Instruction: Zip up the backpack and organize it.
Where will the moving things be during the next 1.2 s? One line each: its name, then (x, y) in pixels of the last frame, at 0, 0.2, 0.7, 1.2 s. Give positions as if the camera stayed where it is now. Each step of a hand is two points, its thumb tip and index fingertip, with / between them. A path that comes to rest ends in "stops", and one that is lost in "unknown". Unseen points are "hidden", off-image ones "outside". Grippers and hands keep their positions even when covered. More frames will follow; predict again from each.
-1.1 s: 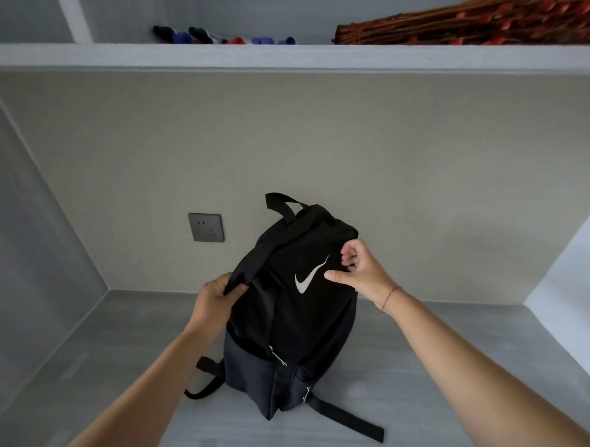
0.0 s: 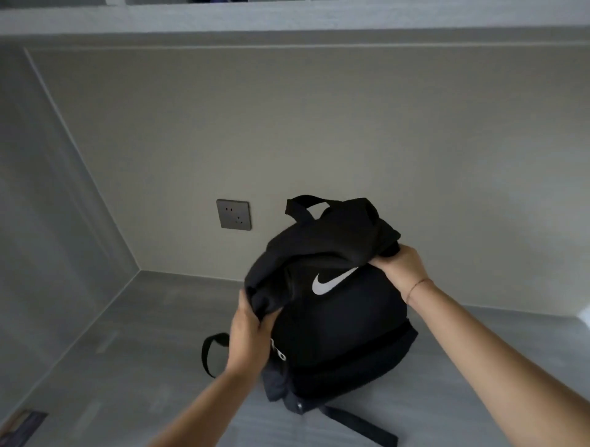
black Nike backpack: (327, 302) (336, 296) (341, 286) (337, 284)
left hand: (279, 304)/(265, 280) (281, 274)/(269, 251) (297, 241)/(278, 243) (318, 289)/(290, 254)
right hand: (361, 253)/(368, 256) (372, 259)/(382, 260) (375, 308)/(394, 259) (360, 288)/(382, 261)

